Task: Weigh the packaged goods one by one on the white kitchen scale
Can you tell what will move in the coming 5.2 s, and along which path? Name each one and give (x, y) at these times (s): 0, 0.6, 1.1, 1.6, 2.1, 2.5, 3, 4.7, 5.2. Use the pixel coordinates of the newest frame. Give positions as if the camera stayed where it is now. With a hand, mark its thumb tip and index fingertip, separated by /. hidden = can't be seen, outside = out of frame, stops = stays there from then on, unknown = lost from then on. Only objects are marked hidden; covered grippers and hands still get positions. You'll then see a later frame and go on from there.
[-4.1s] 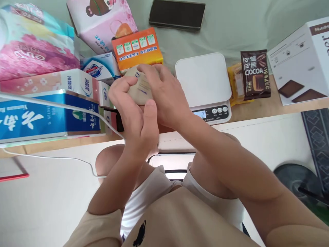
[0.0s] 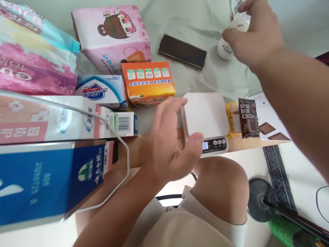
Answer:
orange soap pack: (149, 82) (154, 81) (155, 80) (207, 66) (217, 106) (218, 103) (218, 103) (225, 94) (245, 60)
left hand: (200, 139)/(196, 105) (174, 136)/(158, 102) (178, 118)/(150, 88) unknown
right hand: (227, 37)/(233, 16) (158, 82)/(166, 57) (160, 79)/(162, 78) (218, 78)/(215, 90) (222, 108)/(237, 117) (290, 109)/(276, 95) (292, 106)/(289, 91) (322, 94)/outside outside

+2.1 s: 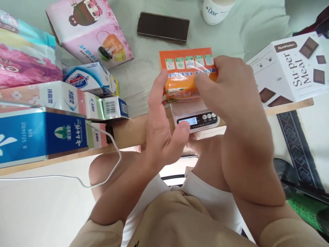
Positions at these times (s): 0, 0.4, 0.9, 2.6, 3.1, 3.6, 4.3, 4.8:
orange soap pack: (188, 74) (191, 71) (191, 71) (199, 59) (232, 15) (235, 22) (227, 20) (227, 20)
left hand: (190, 127)/(175, 69) (169, 110)/(162, 70) (170, 113)/(162, 79) (197, 76)/(186, 55) (225, 42)/(224, 3) (220, 41)/(231, 15) (246, 10)/outside (152, 135)/(153, 136)
right hand: (196, 76)/(210, 82) (250, 54)/(235, 42) (265, 53)/(256, 35) (288, 25)/outside unknown

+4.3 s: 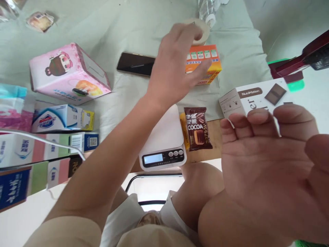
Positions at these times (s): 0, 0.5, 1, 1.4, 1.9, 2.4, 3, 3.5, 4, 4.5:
white cable: (79, 151) (79, 151) (79, 151) (102, 152) (104, 135) (70, 181) stops
blue Yunnan Baiyao toothpaste box: (14, 187) (14, 187) (14, 187) (14, 187) (14, 187) (14, 187) outside (22, 166) (126, 129) (144, 129)
left hand: (203, 71)/(202, 50) (91, 195)/(91, 198) unknown
right hand: (287, 126)/(280, 119) (64, 179)/(41, 183) outside (58, 178)/(56, 162) (14, 216)/outside outside (12, 218)/outside unknown

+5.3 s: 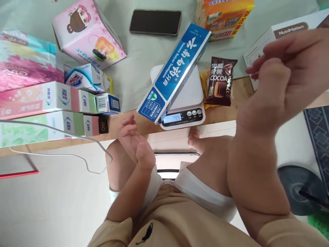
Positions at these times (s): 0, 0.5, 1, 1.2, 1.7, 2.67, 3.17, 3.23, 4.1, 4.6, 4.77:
blue Yunnan Baiyao toothpaste box: (174, 73) (174, 73) (174, 73) (174, 73) (174, 73) (172, 70) (267, 40) (310, 44) (261, 89) (253, 78) (251, 81)
left hand: (144, 143)/(135, 128) (142, 140)/(133, 127) (143, 143)/(131, 132) (144, 147)/(129, 135) (143, 135)/(120, 120) (165, 106)/(145, 96) (254, 118)/(222, 90) (281, 125)/(251, 91) (285, 130)/(251, 118) (264, 121)/(246, 103) (266, 127)/(246, 106)
right hand: (268, 64)/(254, 58) (222, 80)/(229, 60) (216, 77)/(219, 52) (225, 73)/(229, 50) (238, 70)/(243, 50) (254, 65)/(264, 48) (312, 89)/(320, 47) (313, 108)/outside (285, 123)/(279, 94) (269, 125)/(268, 105) (263, 125)/(270, 105)

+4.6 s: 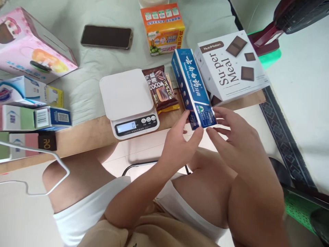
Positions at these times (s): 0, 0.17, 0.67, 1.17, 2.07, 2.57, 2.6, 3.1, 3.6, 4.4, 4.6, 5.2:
green and white toothpaste box: (5, 146) (5, 146) (5, 146) (5, 146) outside outside outside (42, 146) (118, 93) (105, 98) (105, 98) (101, 96)
left hand: (202, 125)/(193, 110) (203, 130)/(194, 112) (197, 121)/(198, 107) (119, 148)/(146, 158) unknown
right hand: (207, 128)/(208, 110) (203, 129)/(210, 110) (196, 131)/(200, 108) (152, 136)/(147, 120) outside outside outside (47, 186)/(43, 168) (115, 128)/(118, 111) (91, 154)/(108, 139) (117, 145)/(105, 133) (122, 136)/(119, 128)

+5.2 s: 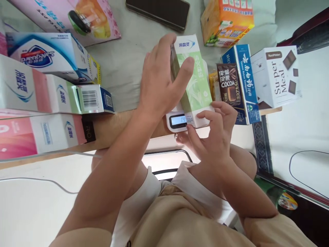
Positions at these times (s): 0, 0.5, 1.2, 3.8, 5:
green and white toothpaste box: (192, 81) outside (258, 80) (262, 85) (262, 85)
pink and white toothpaste box: (41, 135) (41, 135) (41, 135) (190, 125) (195, 88)
left hand: (191, 61)/(180, 41) (185, 91)/(198, 47) (194, 85)/(193, 74) (169, 148)/(173, 124) (170, 144)/(178, 104)
right hand: (187, 126)/(197, 118) (284, 121)/outside (251, 116)/(262, 104) (190, 154)/(191, 141) (217, 130)/(223, 97)

